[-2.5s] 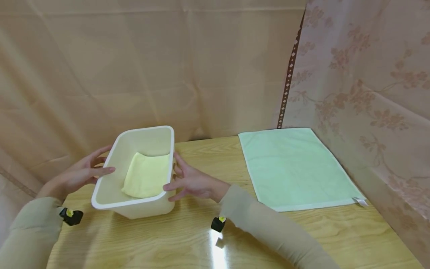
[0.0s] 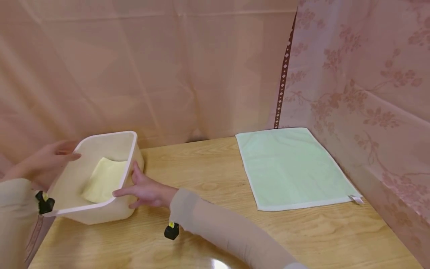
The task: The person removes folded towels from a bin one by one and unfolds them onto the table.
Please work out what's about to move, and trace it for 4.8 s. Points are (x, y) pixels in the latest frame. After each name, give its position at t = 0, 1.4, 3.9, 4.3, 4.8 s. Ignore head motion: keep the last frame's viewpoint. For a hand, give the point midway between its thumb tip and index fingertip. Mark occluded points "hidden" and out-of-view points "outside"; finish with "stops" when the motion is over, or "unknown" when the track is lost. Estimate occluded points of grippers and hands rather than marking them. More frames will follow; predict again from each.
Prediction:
left hand: (82, 148) (120, 161) (126, 168) (125, 170) (124, 172)
right hand: (125, 175) (118, 180) stops

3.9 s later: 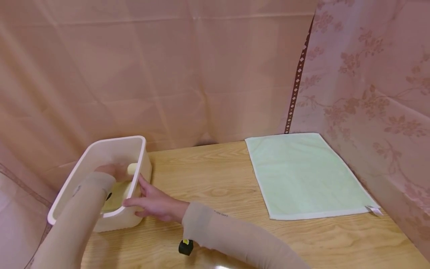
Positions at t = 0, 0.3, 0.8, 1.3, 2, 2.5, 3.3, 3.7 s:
pale yellow towel: (117, 189) (117, 188) (118, 189) (117, 187) (117, 184) (108, 178) (96, 145) (119, 130)
right hand: (127, 185) (129, 184) (128, 185) (129, 185) (126, 185) (125, 184) (136, 161) (157, 131)

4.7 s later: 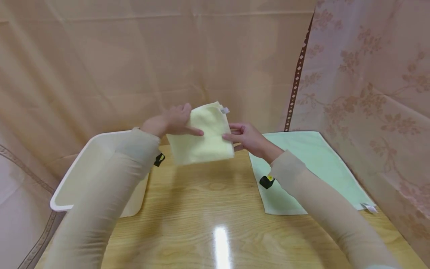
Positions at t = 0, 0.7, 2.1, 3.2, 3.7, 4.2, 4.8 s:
pale yellow towel: (201, 135) (214, 144) (227, 152) stops
left hand: (196, 126) (211, 133) (217, 140) (210, 145) (211, 145) (214, 143) (233, 150)
right hand: (222, 132) (232, 142) (245, 142) unknown

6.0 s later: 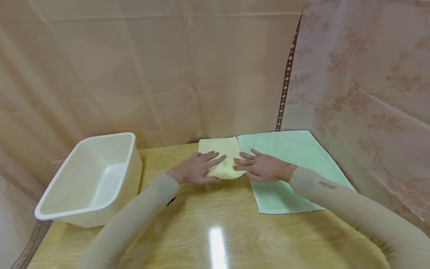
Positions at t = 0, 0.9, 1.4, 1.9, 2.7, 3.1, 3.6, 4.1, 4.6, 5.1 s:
pale yellow towel: (220, 159) (221, 171) (223, 177) stops
left hand: (224, 167) (215, 192) (214, 198) (212, 200) (230, 201) (248, 206) (247, 206) (246, 202) (241, 196) (228, 174)
right hand: (240, 171) (239, 199) (236, 207) (237, 198) (239, 162) (239, 155) stops

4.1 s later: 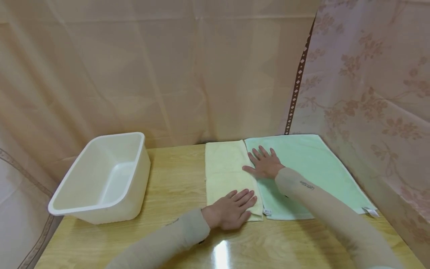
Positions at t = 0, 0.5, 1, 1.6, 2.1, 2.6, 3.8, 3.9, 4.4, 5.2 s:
pale yellow towel: (230, 179) (230, 179) (230, 179) (230, 180) (230, 179) (230, 179) (214, 181) stops
left hand: (254, 206) (251, 200) (237, 177) (237, 180) (244, 190) (245, 192) (197, 203) (194, 206) (193, 210) (184, 202)
right hand: (247, 160) (246, 160) (249, 160) (242, 156) (241, 150) (240, 147) (186, 136) (183, 138) (180, 144) (178, 147)

